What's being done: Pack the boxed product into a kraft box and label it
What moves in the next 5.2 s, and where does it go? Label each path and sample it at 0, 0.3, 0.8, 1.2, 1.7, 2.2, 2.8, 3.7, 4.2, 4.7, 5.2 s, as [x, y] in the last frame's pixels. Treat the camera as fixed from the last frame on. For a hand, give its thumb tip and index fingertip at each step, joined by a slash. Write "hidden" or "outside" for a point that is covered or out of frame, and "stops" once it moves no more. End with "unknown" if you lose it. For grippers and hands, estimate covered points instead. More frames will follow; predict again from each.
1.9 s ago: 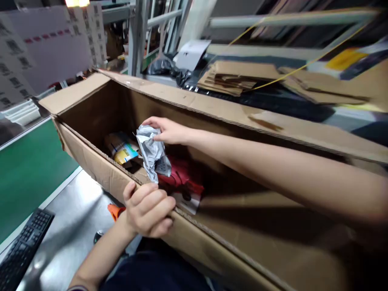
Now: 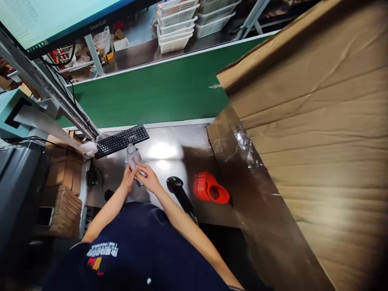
grey plastic mailer bag with barcode label: [135, 161] [133, 163] [138, 173] [143, 177] [141, 181] stops
left hand: [137, 167]/[134, 164] [127, 163]/[129, 163] unknown
right hand: [136, 173]/[135, 168] [140, 171]/[143, 164] [143, 167]/[146, 163] [147, 175]/[150, 175] [148, 186]/[155, 186] [148, 187]/[155, 188] [149, 188]/[155, 190] [149, 187]/[155, 189] [145, 190]/[139, 184] stops

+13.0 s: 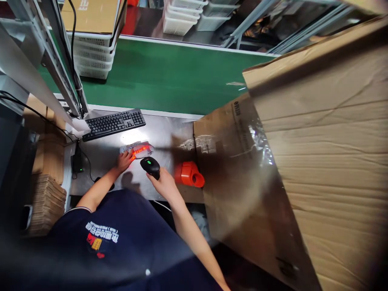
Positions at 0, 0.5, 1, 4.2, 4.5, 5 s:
grey plastic mailer bag with barcode label: [136, 150] [139, 149] hidden [133, 153] [128, 152] [124, 149]
black handheld barcode scanner: [152, 168] [153, 169] [155, 169] [165, 165] stops
right hand: [148, 173]/[151, 173] [149, 174]/[151, 173] [150, 173]/[152, 172] [113, 172]/[113, 167] [127, 166]/[124, 161] [117, 149]/[113, 147]

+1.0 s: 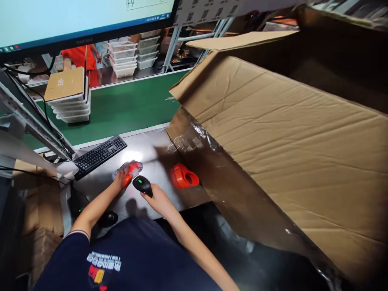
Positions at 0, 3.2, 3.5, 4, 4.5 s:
grey plastic mailer bag with barcode label: hidden [115, 178] [114, 179] [110, 177] [107, 171]
black handheld barcode scanner: [144, 187] [156, 180] stops
right hand: [142, 192]/[144, 191] [110, 204]/[111, 199] [124, 194]/[121, 189] [110, 179]/[106, 178] [91, 179]/[86, 176]

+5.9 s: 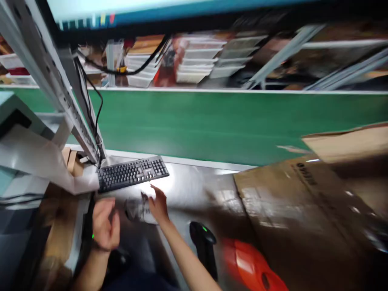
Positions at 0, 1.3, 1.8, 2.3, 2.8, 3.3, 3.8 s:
grey plastic mailer bag with barcode label: [141, 210] [147, 210] [173, 245] [160, 218] [110, 187] [119, 187] [120, 192]
right hand: [146, 187]/[143, 176] [161, 215]/[163, 212] [201, 252]/[211, 242] [201, 221]/[189, 199] [157, 178]/[159, 171] [158, 173]/[164, 167] [161, 190]/[168, 185]

